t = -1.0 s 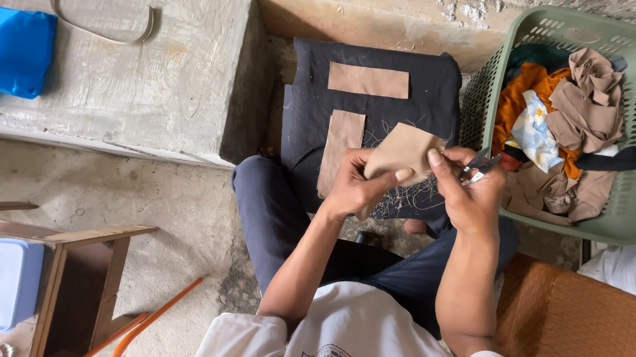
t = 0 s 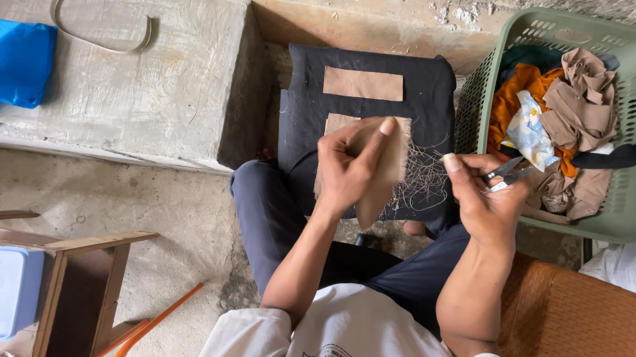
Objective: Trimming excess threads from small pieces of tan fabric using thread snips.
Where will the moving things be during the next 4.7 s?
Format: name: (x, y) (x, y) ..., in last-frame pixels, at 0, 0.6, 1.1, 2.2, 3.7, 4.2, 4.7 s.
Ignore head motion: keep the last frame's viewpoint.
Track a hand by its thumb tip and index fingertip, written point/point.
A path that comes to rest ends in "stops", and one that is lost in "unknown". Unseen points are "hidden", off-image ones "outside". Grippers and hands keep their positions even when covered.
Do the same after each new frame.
frayed tan fabric piece: (386, 167) (402, 167) (396, 157) (385, 125) stops
black and silver thread snips: (502, 175) (470, 169) (442, 182) (474, 182) (493, 194) (495, 195) (495, 198)
left hand: (388, 125)/(395, 126) (418, 147)/(420, 141) (401, 122)/(406, 121) (415, 165)/(404, 151) (420, 176)/(419, 167) (426, 175)/(413, 176) (422, 176)/(401, 181)
right hand: (451, 157)/(449, 167) (422, 152)/(428, 148) (402, 196)/(404, 172) (421, 173)/(431, 172) (450, 175)/(443, 182) (452, 181)/(441, 179) (450, 186)/(440, 187)

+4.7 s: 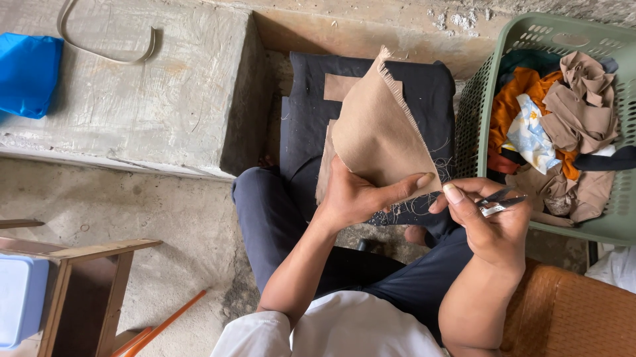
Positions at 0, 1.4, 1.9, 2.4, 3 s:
frayed tan fabric piece: (384, 135) (387, 138) (396, 147) (391, 152) (387, 149)
black and silver thread snips: (496, 202) (519, 191) (484, 182) (477, 185) (533, 179)
left hand: (422, 181)/(402, 186) (423, 184)/(396, 183) (424, 198)/(403, 192) (405, 154)/(397, 157) (388, 125)/(383, 152)
right hand: (451, 190)/(441, 191) (479, 181)/(464, 168) (437, 174)/(436, 173) (433, 175)/(434, 179) (487, 164)/(485, 162)

